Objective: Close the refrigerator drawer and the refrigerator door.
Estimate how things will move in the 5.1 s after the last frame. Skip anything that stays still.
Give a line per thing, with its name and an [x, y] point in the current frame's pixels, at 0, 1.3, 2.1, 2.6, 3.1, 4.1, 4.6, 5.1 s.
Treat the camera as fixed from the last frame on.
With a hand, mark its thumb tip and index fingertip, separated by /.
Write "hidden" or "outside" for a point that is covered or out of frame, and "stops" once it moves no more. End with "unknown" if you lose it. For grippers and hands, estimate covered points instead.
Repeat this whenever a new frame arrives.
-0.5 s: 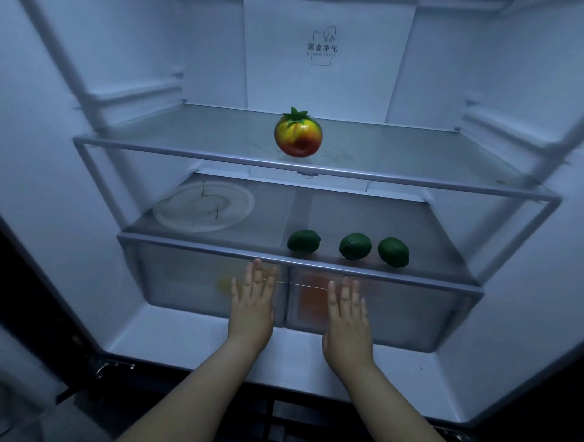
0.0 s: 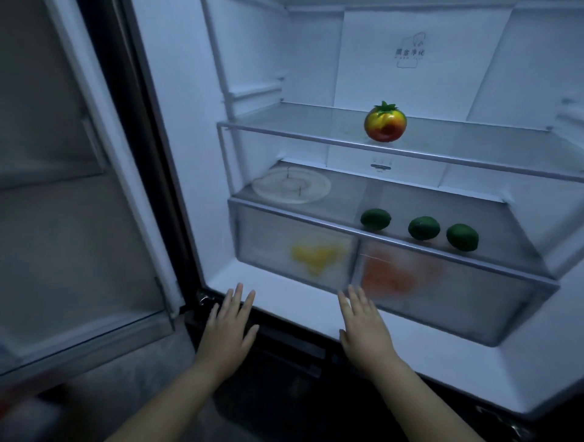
black left-hinged refrigerator door: [68, 200] outside outside [21, 330] [53, 300] [158, 124] [213, 134] [213, 302]
left hand: [255, 327]/[250, 299] outside outside outside outside/[130, 420] [245, 283]/[239, 205] [281, 257]/[279, 187] [259, 292]/[265, 245]
right hand: [342, 335]/[342, 294] [7, 414]/outside outside/[104, 399] outside/[162, 439] outside/[171, 420] [258, 264]/[261, 223] [291, 238]/[298, 197] [303, 301]/[327, 258]

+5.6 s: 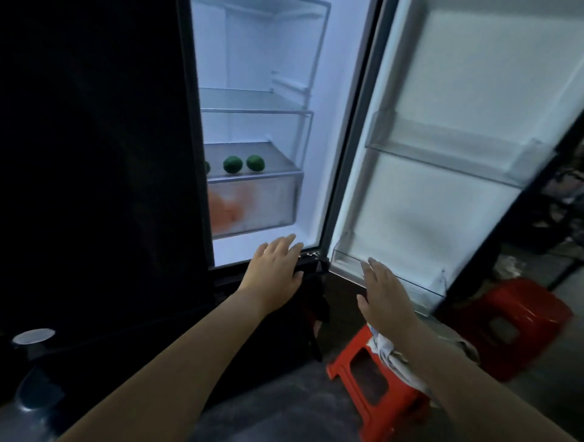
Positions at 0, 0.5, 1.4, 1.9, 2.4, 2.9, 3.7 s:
black right-hinged refrigerator door: [452, 150] [467, 183] [465, 214] [468, 226] [425, 227] [372, 199] [304, 136]
left hand: [302, 267]/[301, 237] [409, 298]/[410, 265] [395, 312]/[395, 281] [365, 327]/[363, 289] [356, 341]/[346, 300] [325, 313]/[323, 275] [250, 238]/[251, 200]
right hand: [362, 314]/[367, 276] [427, 304]/[430, 275] [413, 331]/[410, 300] [403, 338]/[393, 310] [373, 333]/[368, 304] [334, 290]/[336, 253] [272, 225]/[275, 186]

